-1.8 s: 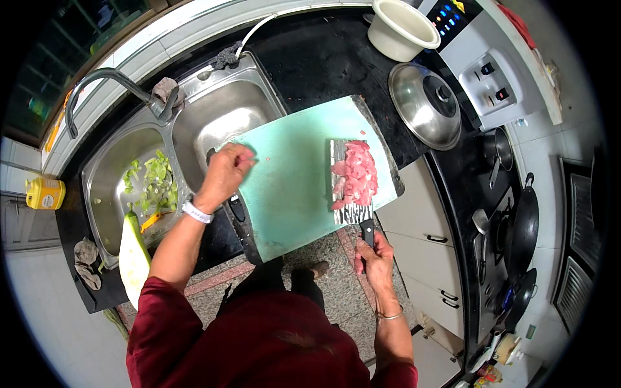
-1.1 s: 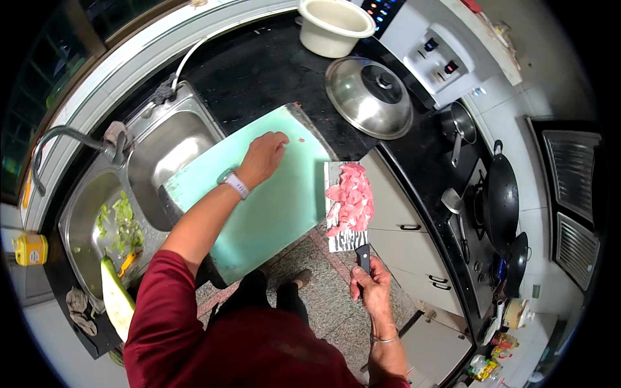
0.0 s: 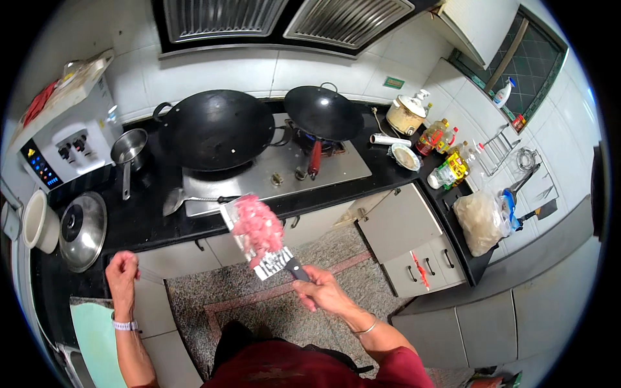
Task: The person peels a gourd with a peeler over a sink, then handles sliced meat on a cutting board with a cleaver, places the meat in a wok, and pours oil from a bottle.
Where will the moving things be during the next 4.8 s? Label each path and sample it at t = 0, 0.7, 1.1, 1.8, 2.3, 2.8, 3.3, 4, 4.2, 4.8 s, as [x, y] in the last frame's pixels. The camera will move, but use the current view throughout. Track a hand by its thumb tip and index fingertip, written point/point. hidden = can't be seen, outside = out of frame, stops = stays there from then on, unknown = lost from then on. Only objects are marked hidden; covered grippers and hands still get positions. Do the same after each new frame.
cleaver with black handle: [264, 246] [353, 114] [349, 99] [289, 117] [122, 273] [98, 340] [100, 334] stops
pile of sliced raw meat: [257, 227] [348, 116] [322, 128] stops
left hand: [134, 257]/[135, 262] [314, 111]/[312, 111] [317, 104]/[318, 102] [235, 187]/[237, 186] [151, 316]/[153, 312] [133, 381]/[132, 377] [113, 342]/[108, 340] [299, 139]/[296, 131] [328, 95]/[325, 90] [322, 101]/[332, 93]
right hand: [294, 284]/[295, 282] [362, 144]/[366, 140] [361, 128]/[363, 126] [323, 144]/[312, 148] [169, 258]/[166, 260] [127, 329]/[113, 326] [159, 325]/[151, 323] [372, 250]/[361, 244] [403, 235]/[394, 227] [447, 187]/[446, 186]

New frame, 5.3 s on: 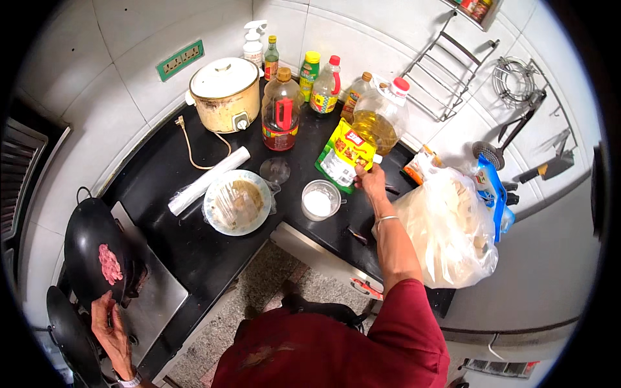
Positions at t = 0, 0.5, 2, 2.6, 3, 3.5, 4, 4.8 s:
yellow and green seasoning pouch: [345, 156] [307, 153] [287, 154] stops
large clear bottle of cooking oil: [378, 120] [378, 120] [378, 120] [378, 120] [366, 137] [374, 131] [402, 99] [134, 370]
red bottle cap: [401, 84] [401, 84] [373, 107] [353, 194] stops
left hand: [112, 307]/[109, 295] [147, 295]/[145, 284] [174, 277]/[174, 268] [177, 284]/[176, 275] [199, 291]/[196, 279] [201, 311]/[197, 300] [213, 304]/[211, 294] [160, 340]/[160, 320]
right hand: [355, 167]/[357, 166] [324, 159]/[322, 161] [384, 119]/[376, 105] [362, 134]/[364, 128] [392, 94]/[395, 79] [408, 67]/[411, 76] [432, 8]/[432, 15] [130, 365]/[115, 356]

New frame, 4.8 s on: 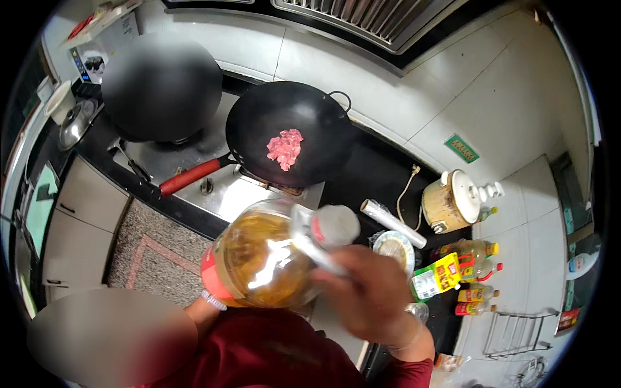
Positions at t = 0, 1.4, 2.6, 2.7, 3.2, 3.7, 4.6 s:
large clear bottle of cooking oil: [267, 255] [205, 224] [207, 222] [208, 222] [209, 223] [285, 245] [476, 312]
left hand: [247, 236]/[274, 234] [155, 234]/[177, 230] [149, 238]/[169, 233] [148, 239]/[168, 234] [151, 242]/[169, 237] [222, 231]/[239, 230] [283, 275]/[285, 276]
right hand: [319, 273]/[333, 255] [237, 193]/[244, 170] [238, 192]/[247, 164] [239, 192]/[247, 164] [236, 193]/[245, 175] [349, 190]/[366, 194] [525, 301]/[524, 302]

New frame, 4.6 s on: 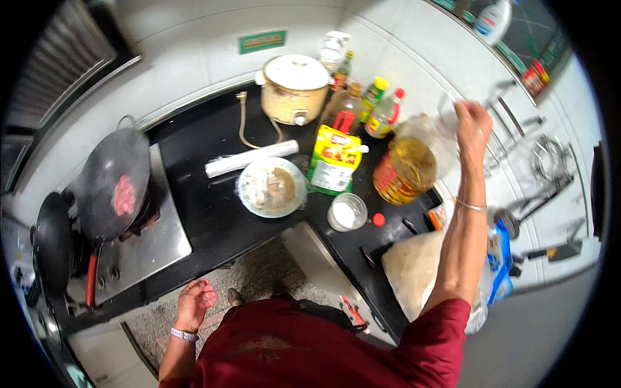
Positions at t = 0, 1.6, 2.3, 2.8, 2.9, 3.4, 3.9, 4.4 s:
large clear bottle of cooking oil: [417, 158] [419, 183] stops
small metal spoon: [349, 213] [353, 218] [361, 219] [363, 207] [364, 213] [363, 218] [365, 219] [305, 191]
left hand: [204, 283]/[208, 281] [193, 303]/[197, 299] [195, 301]/[198, 298] [188, 304]/[191, 301] [185, 304]/[188, 301] [181, 300]/[184, 296] [184, 299]/[187, 296] [186, 302]/[189, 297]
right hand: [462, 106]/[463, 107] [356, 222]/[357, 222] [375, 219]/[371, 219] [385, 203]/[382, 208] [382, 209]/[379, 214] [381, 216]/[378, 221] [384, 217]/[381, 221] [336, 182]/[335, 186]

